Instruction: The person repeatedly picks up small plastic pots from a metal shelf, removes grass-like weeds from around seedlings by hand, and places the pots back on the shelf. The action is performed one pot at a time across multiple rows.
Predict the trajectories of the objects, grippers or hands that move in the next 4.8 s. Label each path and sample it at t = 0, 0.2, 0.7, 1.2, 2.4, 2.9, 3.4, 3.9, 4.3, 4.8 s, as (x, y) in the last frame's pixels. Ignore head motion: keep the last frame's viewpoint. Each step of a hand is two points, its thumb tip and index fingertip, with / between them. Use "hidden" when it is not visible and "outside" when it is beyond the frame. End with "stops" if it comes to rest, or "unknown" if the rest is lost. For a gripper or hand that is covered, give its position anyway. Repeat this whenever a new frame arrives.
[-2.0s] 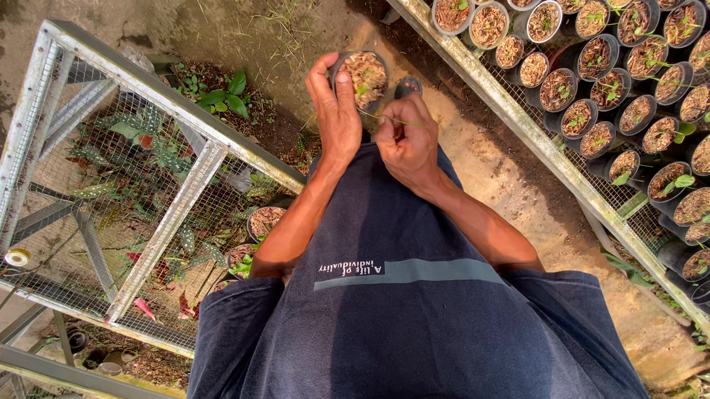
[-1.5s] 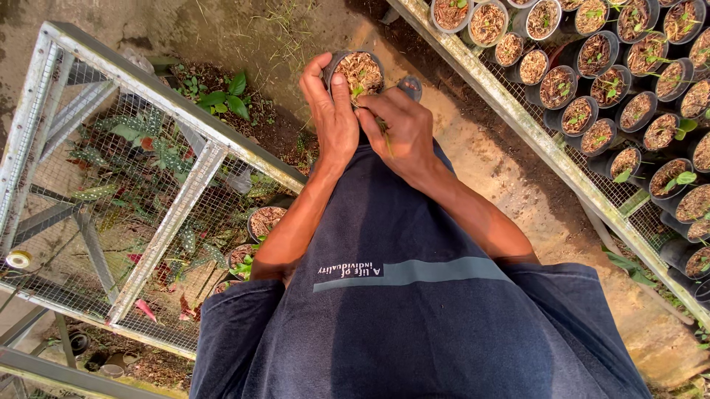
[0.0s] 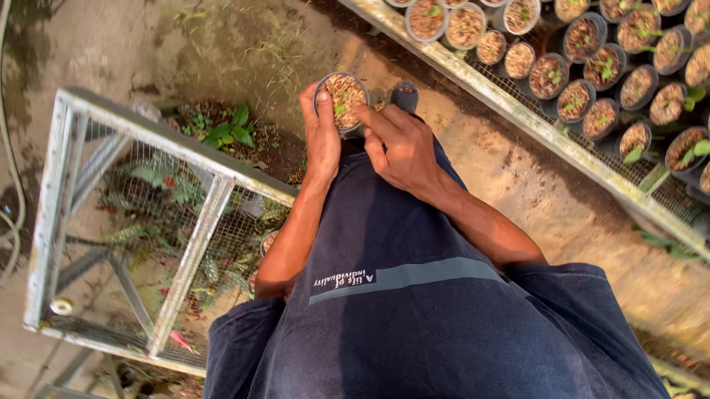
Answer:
small dark plastic pot with seedling: (342, 102) (363, 109) (509, 56) (521, 28) (514, 19) stops
left hand: (322, 93)/(327, 83) (347, 94)/(353, 87) (412, 64)/(408, 59) (391, 71)/(388, 72) (395, 66)/(393, 71) (390, 86)/(391, 84) (386, 81)/(382, 82) (386, 80)/(383, 82) (387, 79)/(383, 82) (379, 64)/(376, 68)
right hand: (371, 127)/(362, 99) (389, 99)/(386, 82) (530, 61)/(525, 58) (541, 30)/(533, 27) outside/(576, 6) (562, 17)/(560, 16) (509, 56)/(512, 54) (506, 63)/(510, 59) (505, 62)/(503, 58) (523, 125)/(519, 125)

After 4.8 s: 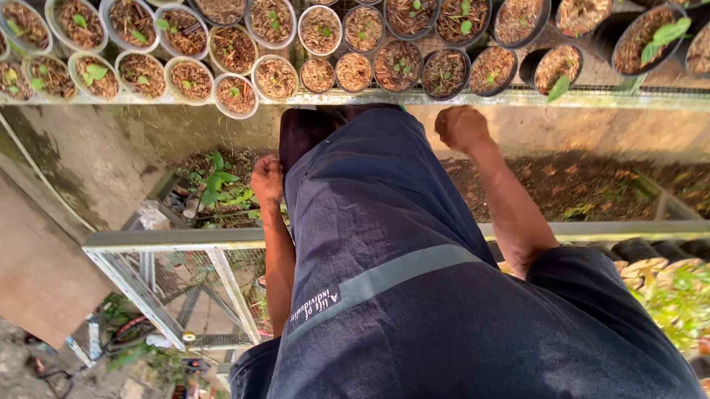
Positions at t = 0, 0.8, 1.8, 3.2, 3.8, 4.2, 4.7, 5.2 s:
right hand: (437, 122)/(434, 122) (444, 68)/(439, 71) (463, 57)/(449, 65) (456, 65)/(441, 67) (452, 67)/(442, 73) (457, 66)/(442, 71) (444, 68)/(433, 80) (448, 67)/(432, 72)

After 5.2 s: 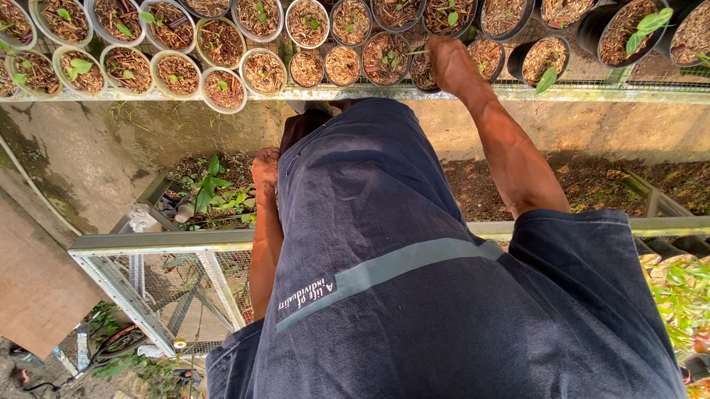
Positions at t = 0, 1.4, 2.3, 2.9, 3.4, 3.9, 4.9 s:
left hand: (277, 147)/(278, 148) (272, 138)/(274, 138) (275, 142)/(276, 142) (275, 142)/(277, 142) (274, 143)/(277, 143) (276, 144)/(277, 145) (263, 145)/(265, 146)
right hand: (445, 54)/(429, 60) (445, 64)/(441, 60) (447, 62)/(444, 66) (431, 77)/(420, 61) (428, 53)/(423, 45) (421, 63)/(419, 68) outside

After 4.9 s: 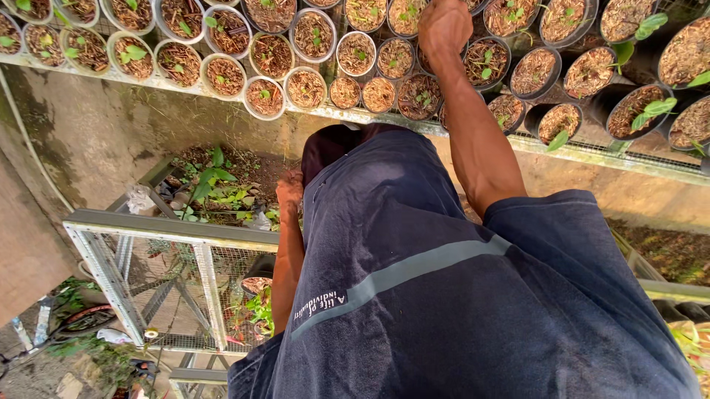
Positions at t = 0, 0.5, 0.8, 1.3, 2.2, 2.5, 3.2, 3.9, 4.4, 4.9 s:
small plastic pot with seedling and grassy weeds: (407, 14) (410, 25) (378, 129) (375, 256) (394, 301) (393, 295) (399, 264) (405, 271) (372, 265) (342, 258)
bunch of thin grass-like weeds: hidden hidden hidden (408, 287) (413, 351) (412, 343) hidden hidden hidden hidden
left hand: (301, 157)/(301, 158) (295, 164)/(296, 161) (327, 151)/(330, 132) (361, 241)/(369, 213) (385, 303)/(386, 275) (382, 299)/(385, 274) (386, 263)/(383, 247) (394, 269)/(389, 249) (362, 264)/(354, 245) (331, 256)/(326, 239)
right hand: (436, 0)/(432, 14) (444, 26)/(433, 31) (415, 120)/(409, 128) (391, 252)/(394, 256) (390, 320)/(385, 327) (393, 317)/(392, 324) (409, 296)/(401, 296) (414, 290)/(398, 297) (369, 287)/(365, 293) (335, 278)/(325, 281)

